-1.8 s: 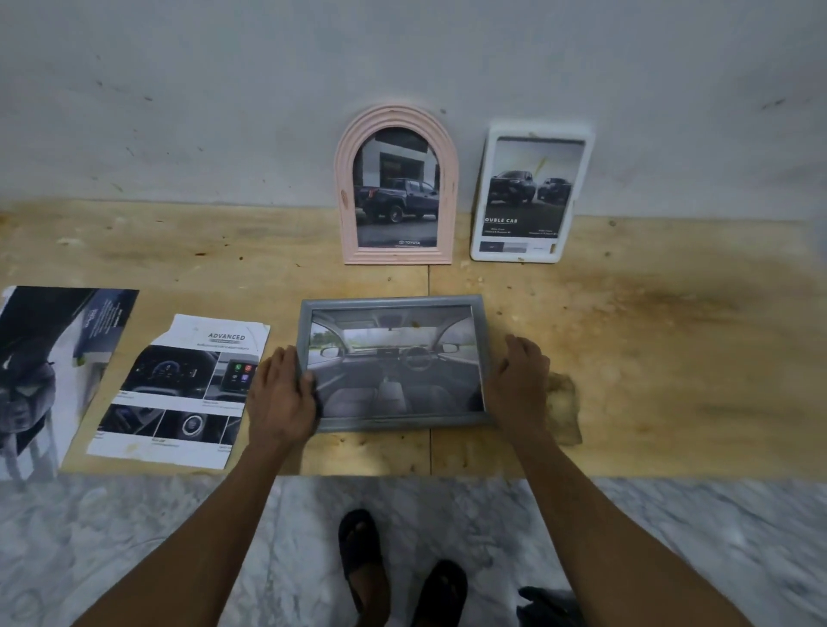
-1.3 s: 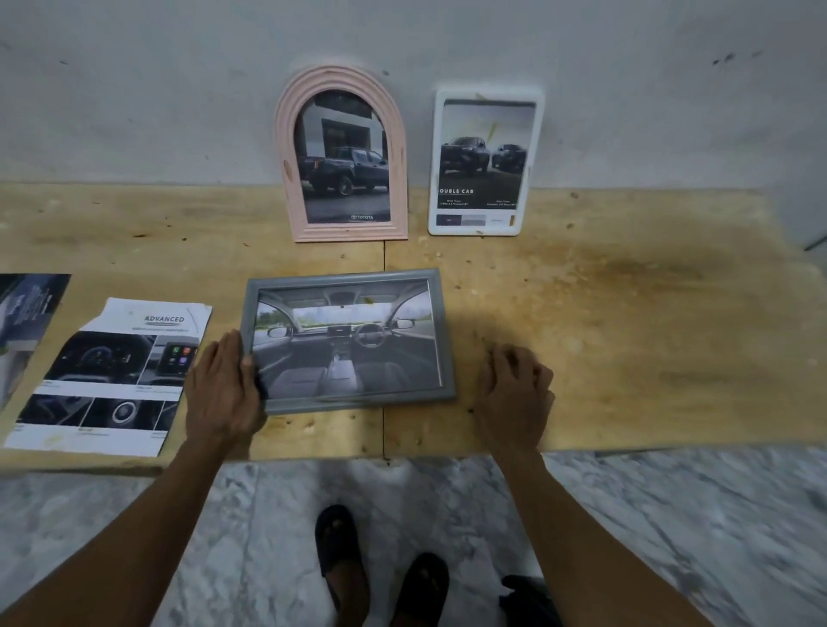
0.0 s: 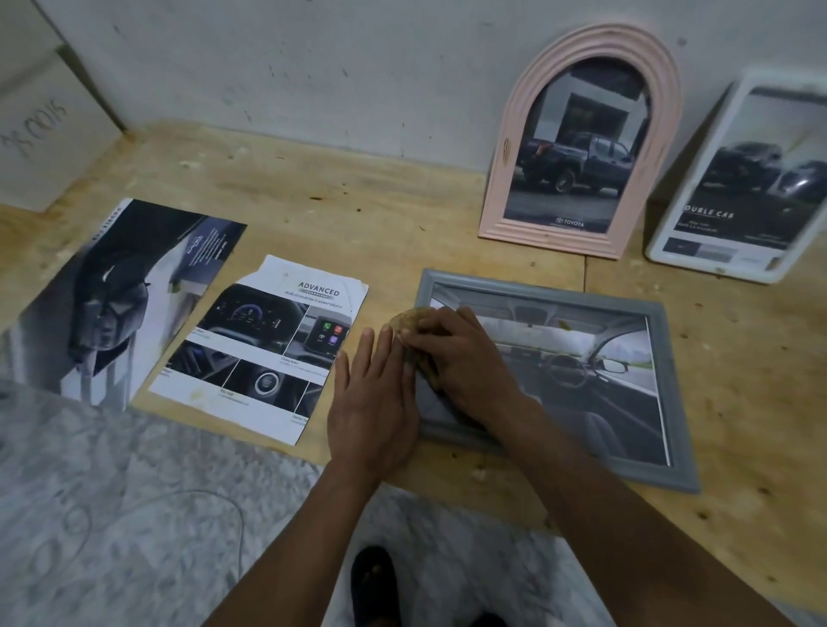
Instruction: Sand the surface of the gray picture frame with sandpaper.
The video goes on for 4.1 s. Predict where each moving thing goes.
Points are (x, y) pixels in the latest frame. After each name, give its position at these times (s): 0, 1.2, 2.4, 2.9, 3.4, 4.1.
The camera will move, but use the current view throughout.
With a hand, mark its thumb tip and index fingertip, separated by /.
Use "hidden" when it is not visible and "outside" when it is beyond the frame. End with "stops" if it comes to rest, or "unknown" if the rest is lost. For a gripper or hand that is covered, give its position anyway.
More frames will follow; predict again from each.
gray rectangular picture frame: (549, 371) (545, 371) (536, 370) (532, 369) stops
brown piece of sandpaper: (413, 326) (424, 284) (441, 283) (476, 288) (522, 295) (606, 321)
left hand: (408, 369)/(400, 335) (409, 370)/(400, 333) (418, 322)/(421, 280) (422, 315)/(423, 282) stops
right hand: (420, 352)/(408, 329) (453, 314)/(431, 311) (455, 284)/(455, 290) (493, 288)/(489, 282) (547, 309)/(542, 302) (629, 316)/(632, 305)

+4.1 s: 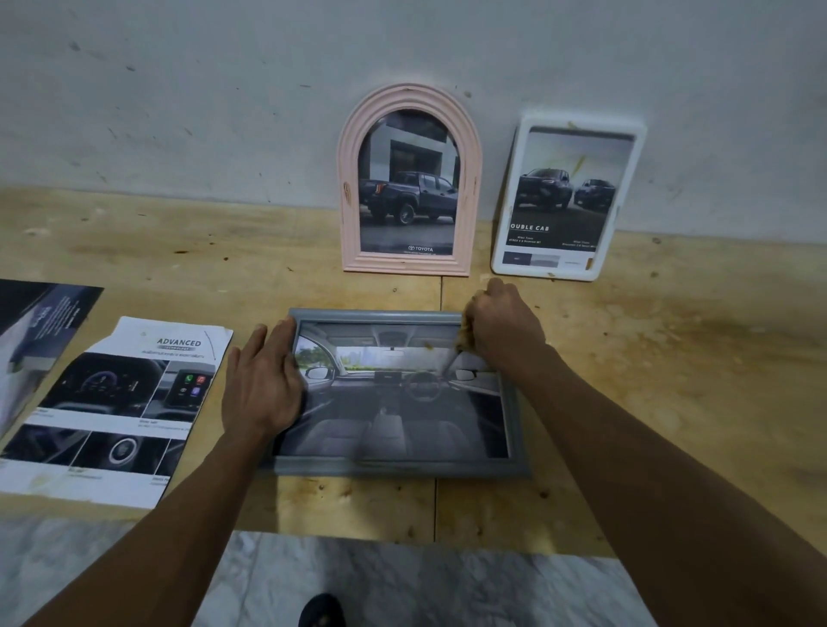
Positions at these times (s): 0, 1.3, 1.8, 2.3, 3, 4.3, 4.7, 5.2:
brown piece of sandpaper: (465, 332) (492, 413) (490, 455) (402, 466) (352, 457) (252, 444) (277, 390) (382, 355)
left hand: (285, 358)/(286, 322) (285, 359)/(291, 324) (286, 360)/(292, 324) (285, 357)/(291, 323) (283, 343)/(294, 328) (270, 313)/(300, 304) (266, 321)/(296, 302) (276, 336)/(290, 317)
right hand: (477, 326)/(478, 316) (510, 415)/(504, 412) (494, 454)/(501, 466) (414, 478)/(415, 482) (362, 481)/(361, 460) (268, 455)/(271, 429) (275, 383)/(275, 383) (402, 342)/(401, 334)

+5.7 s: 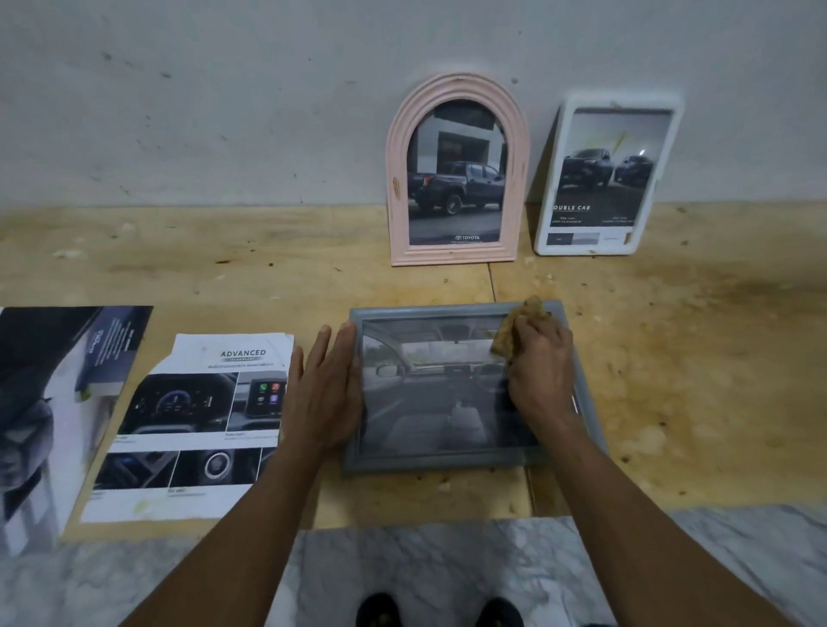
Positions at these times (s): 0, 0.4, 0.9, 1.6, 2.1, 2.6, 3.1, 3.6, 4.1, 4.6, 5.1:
brown piece of sandpaper: (516, 327) (468, 325) (390, 332) (478, 347) (518, 360) (378, 371) (516, 369) (446, 393) (413, 417) (530, 398) (623, 361)
right hand: (526, 366)/(523, 327) (473, 344)/(463, 329) (399, 344)/(389, 328) (486, 375)/(478, 359) (521, 402)/(511, 382) (377, 395)/(366, 384) (522, 405)/(515, 394) (445, 418)/(437, 405) (422, 453)/(413, 448) (553, 442)/(537, 433) (628, 412)/(619, 382)

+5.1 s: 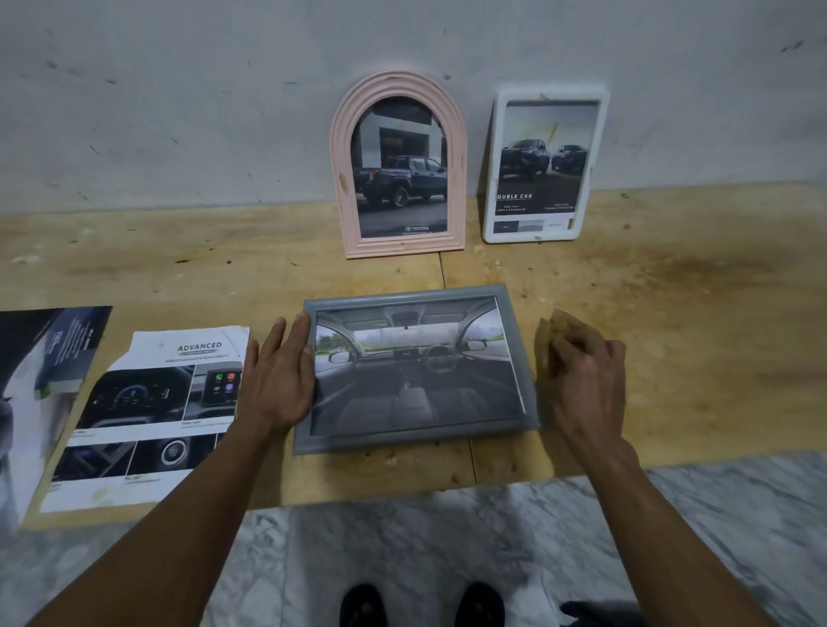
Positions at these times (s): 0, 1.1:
brown piece of sandpaper: (558, 336) (584, 382)
left hand: (307, 348)/(301, 314) (304, 352)/(301, 365)
right hand: (564, 383)/(557, 356) (517, 364)/(521, 351)

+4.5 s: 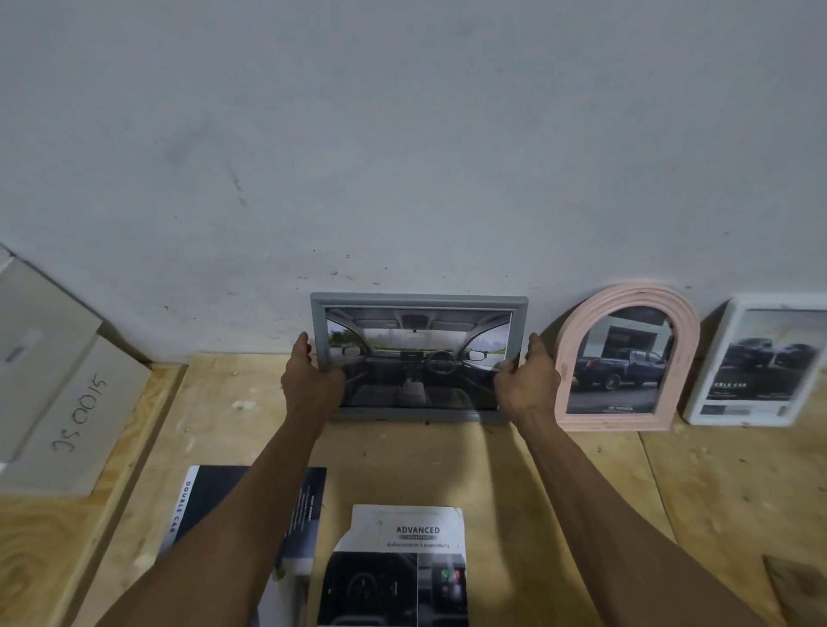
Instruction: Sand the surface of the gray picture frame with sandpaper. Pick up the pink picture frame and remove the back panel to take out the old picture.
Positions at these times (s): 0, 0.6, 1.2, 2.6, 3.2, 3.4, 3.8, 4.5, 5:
pink arched picture frame: (623, 359) (623, 359) (621, 367) outside outside (630, 626) (622, 616) (630, 626) (626, 626)
brown arched back panel: hidden hidden hidden (634, 624) (614, 611) (614, 609) (607, 601) (584, 598) (586, 605)
left hand: (338, 371)/(307, 336) (526, 385)/(524, 371) (577, 409)/(560, 390) outside outside/(520, 606) (558, 623)/(525, 609) (541, 589)/(500, 603) (542, 582)/(508, 614) (533, 585)/(493, 597)
right hand: (511, 363)/(536, 336) (688, 390)/(705, 368) (674, 399)/(692, 372) outside outside/(724, 596) (723, 626)/(721, 586) (697, 625)/(708, 582) outside/(706, 586) (707, 625)/(696, 604)

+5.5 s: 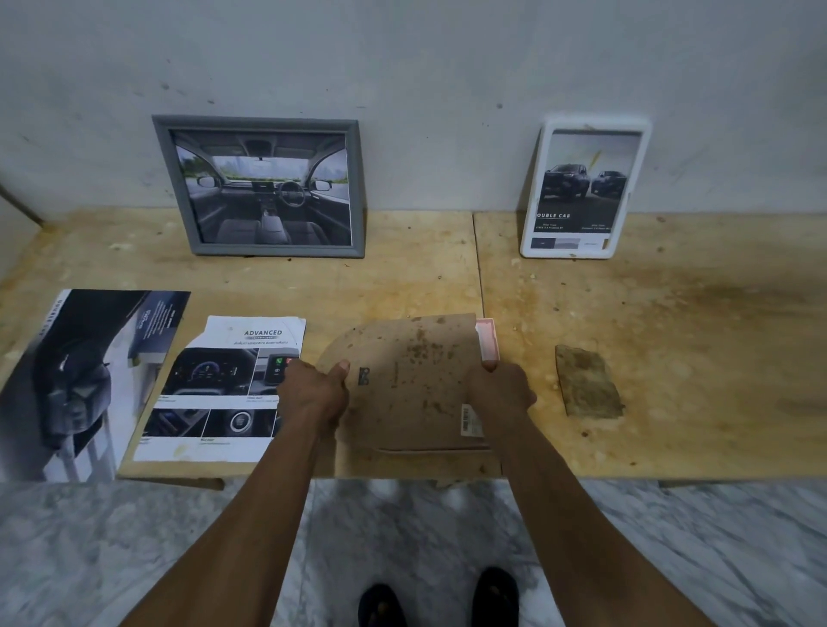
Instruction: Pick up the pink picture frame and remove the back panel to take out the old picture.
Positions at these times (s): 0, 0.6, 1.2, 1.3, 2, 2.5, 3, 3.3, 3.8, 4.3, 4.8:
brown arched back panel: (403, 380) (417, 361) (572, 315) (575, 315) stops
left hand: (345, 356)/(316, 377) (355, 337)/(321, 350) (557, 321)/(508, 295) (561, 320)/(513, 299) (544, 314)/(511, 303) (382, 370)/(344, 375) (375, 382)/(338, 384) (370, 378)/(346, 384) (364, 368)/(359, 388) (353, 374)/(345, 389) (339, 376)/(346, 391)
right hand: (482, 369)/(483, 372) (500, 362)/(509, 353) (633, 320)/(643, 316) (639, 319)/(646, 317) (615, 329)/(639, 314) (471, 373)/(494, 355) (459, 396)/(486, 368) (460, 396)/(485, 363) (477, 380)/(489, 360) (479, 379)/(484, 371) (470, 386)/(467, 389)

